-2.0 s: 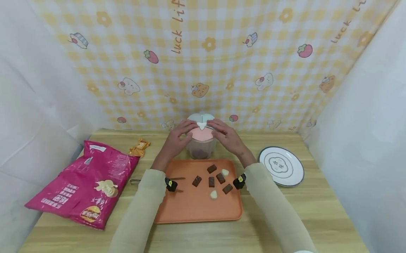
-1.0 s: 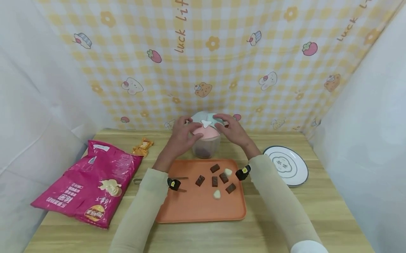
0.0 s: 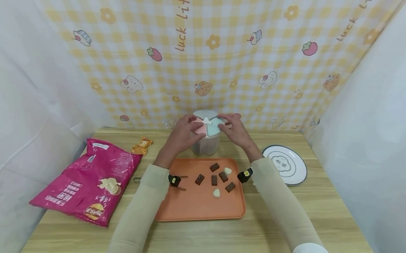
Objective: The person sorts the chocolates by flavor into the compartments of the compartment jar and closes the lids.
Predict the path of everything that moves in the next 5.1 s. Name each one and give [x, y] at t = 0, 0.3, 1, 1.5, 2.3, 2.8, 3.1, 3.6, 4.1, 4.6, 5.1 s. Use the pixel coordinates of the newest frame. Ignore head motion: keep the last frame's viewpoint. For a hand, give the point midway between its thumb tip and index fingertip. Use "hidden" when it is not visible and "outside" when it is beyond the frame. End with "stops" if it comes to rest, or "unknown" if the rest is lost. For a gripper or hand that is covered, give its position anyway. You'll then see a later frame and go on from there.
left hand: [202, 130] [199, 128] [200, 130] [199, 130] [199, 129] [198, 123] [197, 119] [198, 118] [194, 116] [179, 136] [167, 172]
right hand: [215, 121] [214, 123] [212, 129] [211, 130] [211, 129] [214, 122] stops

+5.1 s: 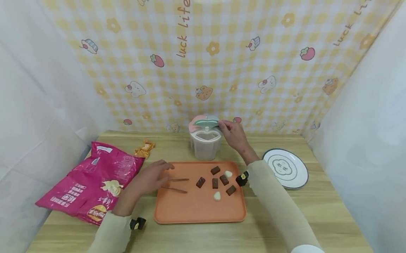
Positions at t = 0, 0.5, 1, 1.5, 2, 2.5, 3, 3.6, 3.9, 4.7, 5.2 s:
metal tongs: [168, 184] [169, 184] [169, 184] [169, 184] [178, 182] [181, 186] [183, 185] [183, 184] [180, 175] [177, 164] [177, 173]
brown rectangular chocolate: [200, 183] [200, 183] [200, 183] [200, 183] [200, 183] [200, 183] [201, 181] [200, 179] [199, 168] [198, 172] [198, 172]
left hand: [168, 174] [165, 187] [163, 187] [163, 186] [176, 186] [179, 190] [179, 190] [179, 188] [175, 180] [173, 168] [173, 176]

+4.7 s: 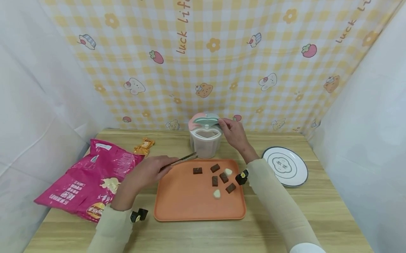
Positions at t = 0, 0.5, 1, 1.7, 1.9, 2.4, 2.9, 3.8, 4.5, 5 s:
metal tongs: [177, 162] [177, 171] [177, 173] [177, 172] [177, 165] [178, 139] [185, 135] [184, 135] [189, 158] [194, 176]
brown rectangular chocolate: [197, 171] [197, 171] [197, 171] [197, 170] [198, 162] [200, 134] [205, 130] [202, 152] stops
left hand: [173, 166] [173, 175] [175, 176] [174, 175] [172, 169] [172, 142] [180, 136] [180, 137] [186, 161] [193, 178]

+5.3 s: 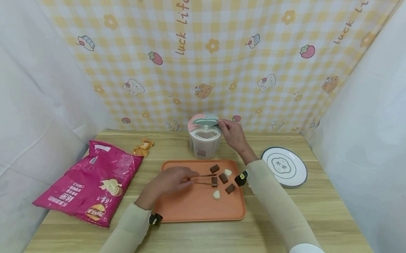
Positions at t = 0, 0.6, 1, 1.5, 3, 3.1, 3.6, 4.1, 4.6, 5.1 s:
metal tongs: [196, 179] [195, 180] [194, 179] [187, 158] [187, 138] [187, 138] [188, 137] [188, 137] [189, 148] [192, 168]
brown rectangular chocolate: [214, 181] [214, 181] [213, 180] [208, 155] [206, 132] [206, 132] [208, 133] [204, 151] hidden hidden
left hand: [193, 181] [192, 181] [191, 180] [183, 162] [183, 140] [183, 140] [183, 140] [183, 140] [184, 151] [188, 169]

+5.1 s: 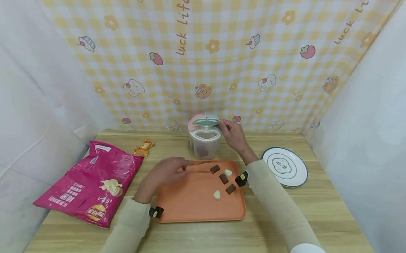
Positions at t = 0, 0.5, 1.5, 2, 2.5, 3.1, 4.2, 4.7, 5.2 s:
metal tongs: [192, 168] [198, 170] [196, 168] [189, 165] [191, 169] [192, 171] [186, 155] [191, 139] [191, 135]
brown rectangular chocolate: [214, 169] [214, 169] [213, 168] [208, 170] [208, 170] [208, 169] [206, 151] [209, 135] [208, 132]
left hand: [188, 169] [194, 172] [191, 170] [186, 168] [188, 170] [188, 174] [180, 158] [183, 142] [183, 138]

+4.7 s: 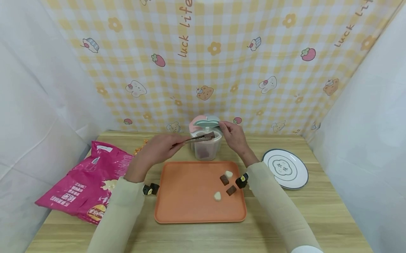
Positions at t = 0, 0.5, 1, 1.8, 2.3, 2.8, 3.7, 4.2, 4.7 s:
metal tongs: [192, 140] [193, 136] [192, 138] [193, 153] [203, 170] [207, 177] [209, 181] [209, 182] [207, 178]
left hand: [185, 143] [184, 138] [185, 140] [188, 156] [199, 172] [203, 178] [200, 184] [203, 184] [202, 181]

